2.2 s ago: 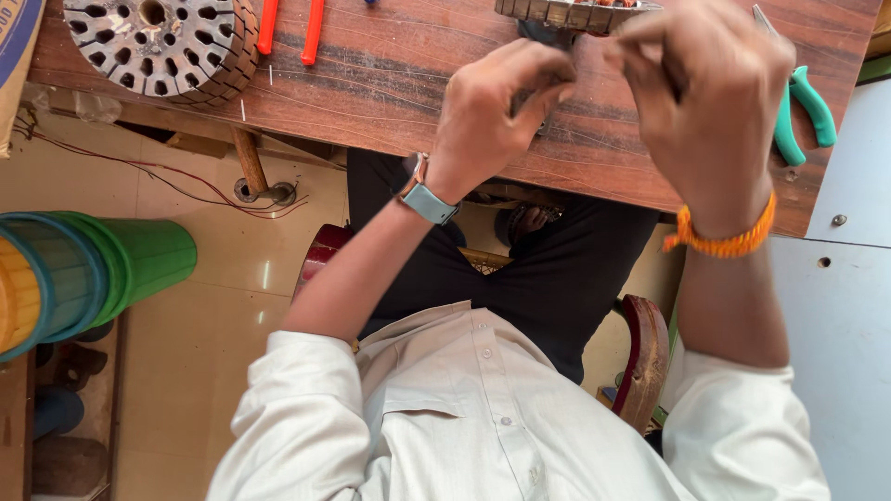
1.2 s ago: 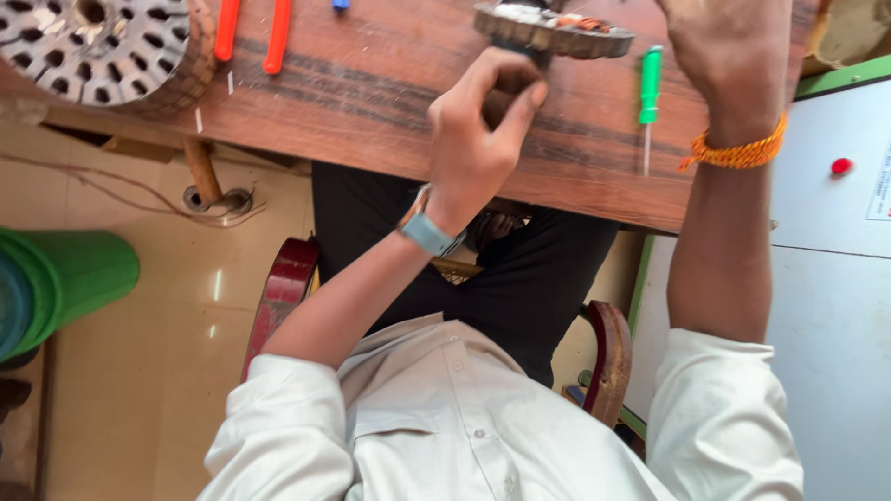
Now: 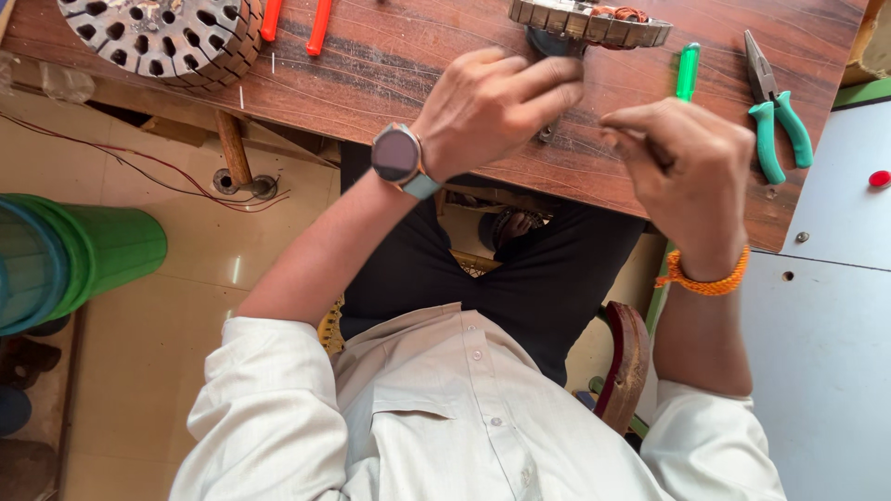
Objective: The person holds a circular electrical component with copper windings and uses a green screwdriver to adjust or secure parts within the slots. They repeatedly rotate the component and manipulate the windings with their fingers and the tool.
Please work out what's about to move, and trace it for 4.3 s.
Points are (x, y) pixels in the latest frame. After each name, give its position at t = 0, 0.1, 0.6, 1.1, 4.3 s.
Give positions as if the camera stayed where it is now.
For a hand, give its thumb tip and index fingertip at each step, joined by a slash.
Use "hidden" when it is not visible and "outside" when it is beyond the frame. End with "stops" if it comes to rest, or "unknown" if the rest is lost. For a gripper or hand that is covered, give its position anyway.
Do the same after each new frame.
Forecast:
slotted metal stator with copper windings and shaft: (588, 22) (589, 24) (582, 13) (594, 10) (631, 47)
left hand: (541, 100)/(565, 85) (570, 102)/(577, 83) (565, 68)/(580, 52) (579, 55)/(576, 35) (592, 58)/outside
right hand: (622, 124)/(615, 119) (635, 81)/(632, 86) outside unknown

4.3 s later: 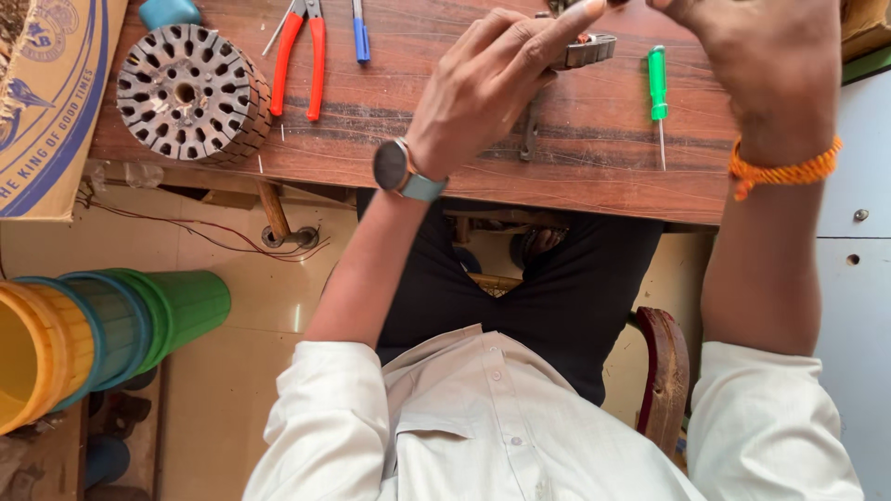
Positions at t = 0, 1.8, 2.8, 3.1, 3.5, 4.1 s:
slotted metal stator with copper windings and shaft: (568, 49) (513, 49) (530, 47) (552, 56) (544, 53) (532, 54)
left hand: (542, 65)/(568, 1) (516, 94)/(521, 89) (540, 90)/(534, 69) (534, 70)/(558, 15) (518, 68)/(540, 10) (514, 113)/(523, 101)
right hand: outside (522, 35)/(527, 32) outside (644, 27)/(642, 24) (593, 70)/(589, 67) (559, 133)/(548, 129)

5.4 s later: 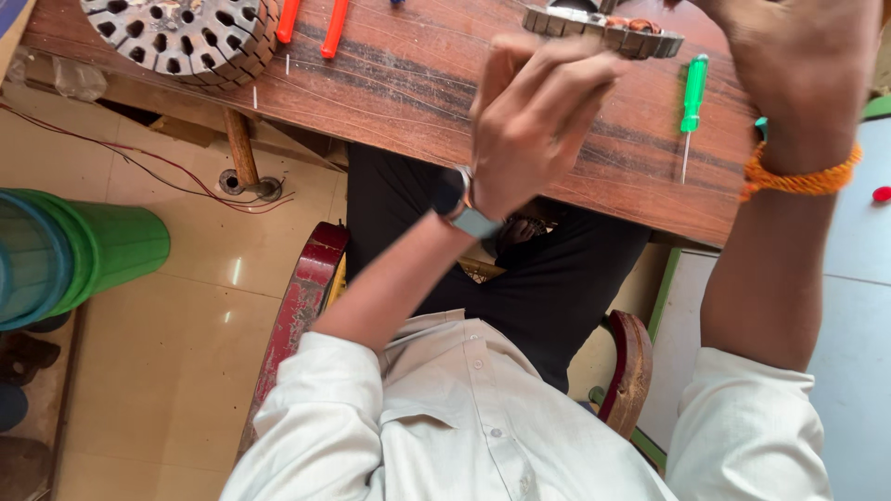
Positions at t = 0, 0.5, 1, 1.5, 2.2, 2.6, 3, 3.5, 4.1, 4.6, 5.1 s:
slotted metal stator with copper windings and shaft: (603, 31) (610, 47) (608, 52) (612, 49) (587, 34) (593, 17) (619, 6) outside outside outside outside
left hand: (609, 74)/(608, 39) (598, 70)/(626, 17) (585, 70)/(613, 17) (582, 121)/(603, 105) (569, 88)/(575, 80) (571, 68)/(584, 62) (594, 30)/(599, 36) (703, 13)/outside outside outside outside
right hand: (723, 10)/(715, 8) (660, 64)/(663, 60) (635, 91)/(638, 93) (593, 153)/(591, 148) (647, 12)/(656, 23) outside outside outside outside outside outside

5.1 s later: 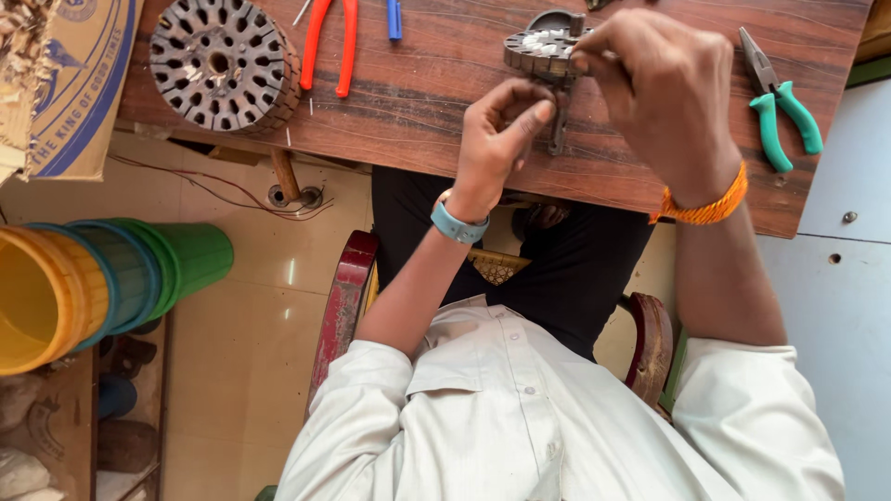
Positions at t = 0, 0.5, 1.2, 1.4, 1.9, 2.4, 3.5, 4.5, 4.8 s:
slotted metal stator with copper windings and shaft: (554, 53) (582, 49) (551, 53) (543, 51) (518, 52) (511, 42) (559, 30) (539, 51) (538, 46)
left hand: (548, 107)/(553, 98) (568, 105)/(576, 96) (538, 95)/(534, 87) (530, 95)/(519, 58) (501, 81)/(518, 17) (479, 103)/(512, 92) (537, 52)/(549, 50) (536, 66)/(558, 9) (530, 69)/(564, 46)
right hand: (587, 48)/(597, 52) (613, 17)/(612, 14) unknown

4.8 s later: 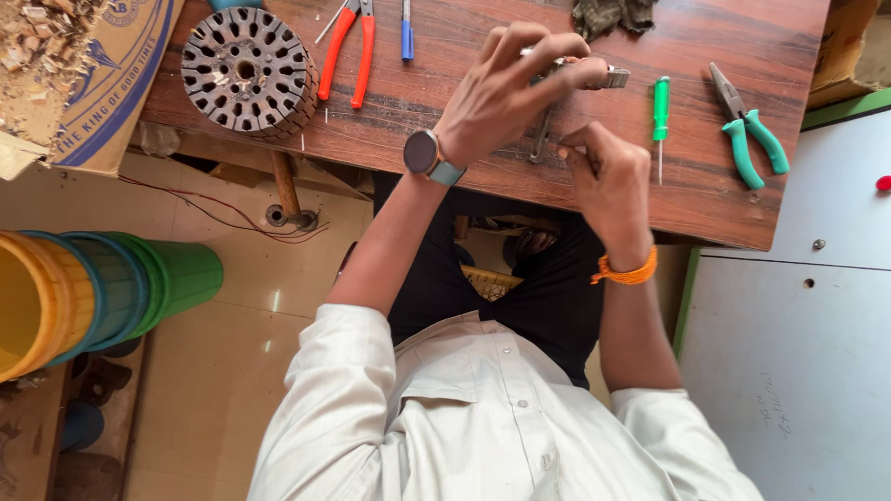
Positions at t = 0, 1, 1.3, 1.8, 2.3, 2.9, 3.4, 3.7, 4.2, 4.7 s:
slotted metal stator with copper windings and shaft: (571, 72) (580, 59) (594, 57) (593, 72) (586, 72) (581, 71) (580, 70) (581, 68) (569, 64) (556, 63)
left hand: (559, 95)/(598, 71) (562, 93)/(568, 91) (589, 70)/(590, 65) (586, 80)/(620, 23) (579, 87)/(609, 8) (580, 85)/(608, 40) (584, 84)/(618, 1) (587, 82)/outside (549, 127)/(565, 114) (555, 111)/(558, 100)
right hand: (567, 148)/(571, 145) (610, 17)/(605, 13) outside (728, 5)/(735, 11) (602, 142)/(607, 140) (587, 139)/(591, 138) (600, 124)/(603, 120) (580, 148)/(581, 143) (581, 168)/(581, 160) (586, 50)/(586, 47)

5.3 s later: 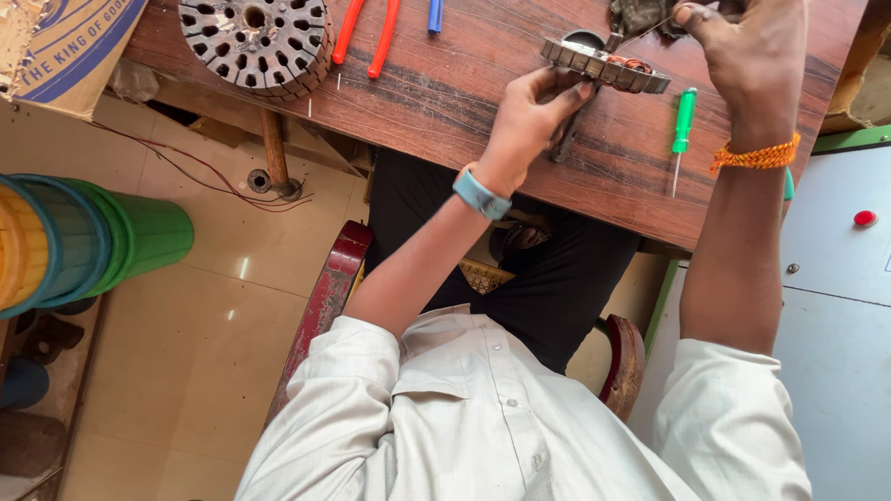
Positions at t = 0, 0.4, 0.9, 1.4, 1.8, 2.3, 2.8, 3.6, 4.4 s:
slotted metal stator with copper windings and shaft: (604, 65) (611, 82) (599, 78) (594, 71) (580, 71) (589, 65) (596, 67) (596, 80) (597, 79)
left hand: (593, 80)/(591, 76) (588, 80)/(641, 55) (585, 85)/(639, 27) (571, 120)/(595, 121) (563, 132)/(564, 119) (564, 96)/(577, 97) (580, 93)/(577, 81) (576, 91)/(611, 22) (580, 94)/(615, 45)
right hand: (680, 7)/(692, 5) (708, 55)/(712, 59) (619, 115)/(622, 120) (572, 174)/(568, 168) (623, 137)/(618, 142) (627, 25)/(630, 26) (710, 8)/(730, 7) (628, 138)/(637, 143) (568, 164)/(575, 161)

